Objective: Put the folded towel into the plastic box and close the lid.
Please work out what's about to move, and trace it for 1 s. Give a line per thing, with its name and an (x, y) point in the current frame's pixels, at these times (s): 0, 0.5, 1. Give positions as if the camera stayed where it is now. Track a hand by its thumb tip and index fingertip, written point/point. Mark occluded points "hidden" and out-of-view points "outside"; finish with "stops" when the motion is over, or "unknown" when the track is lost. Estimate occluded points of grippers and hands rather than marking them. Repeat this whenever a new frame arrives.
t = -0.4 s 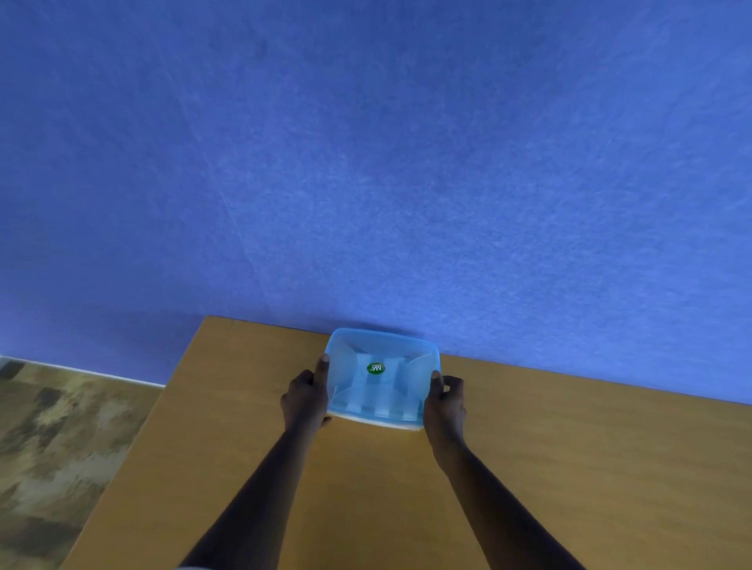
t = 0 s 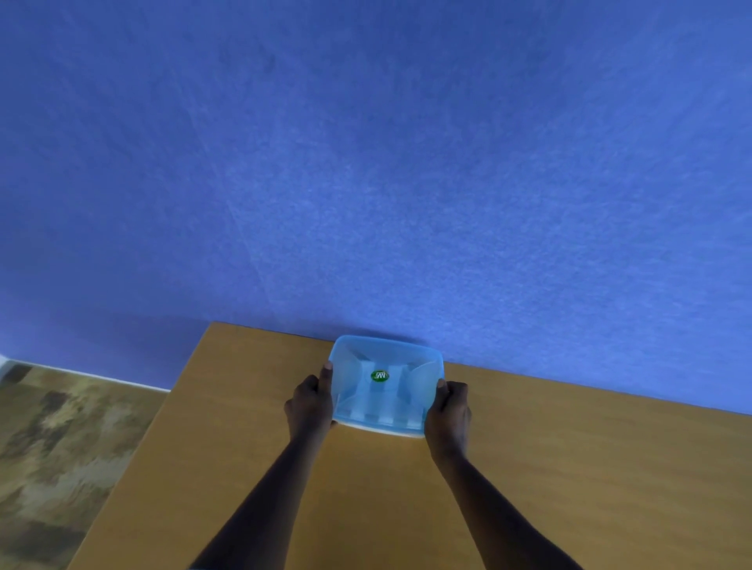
right hand: (444, 385)/(441, 392) (444, 386)/(436, 417) (444, 388)/(442, 412)

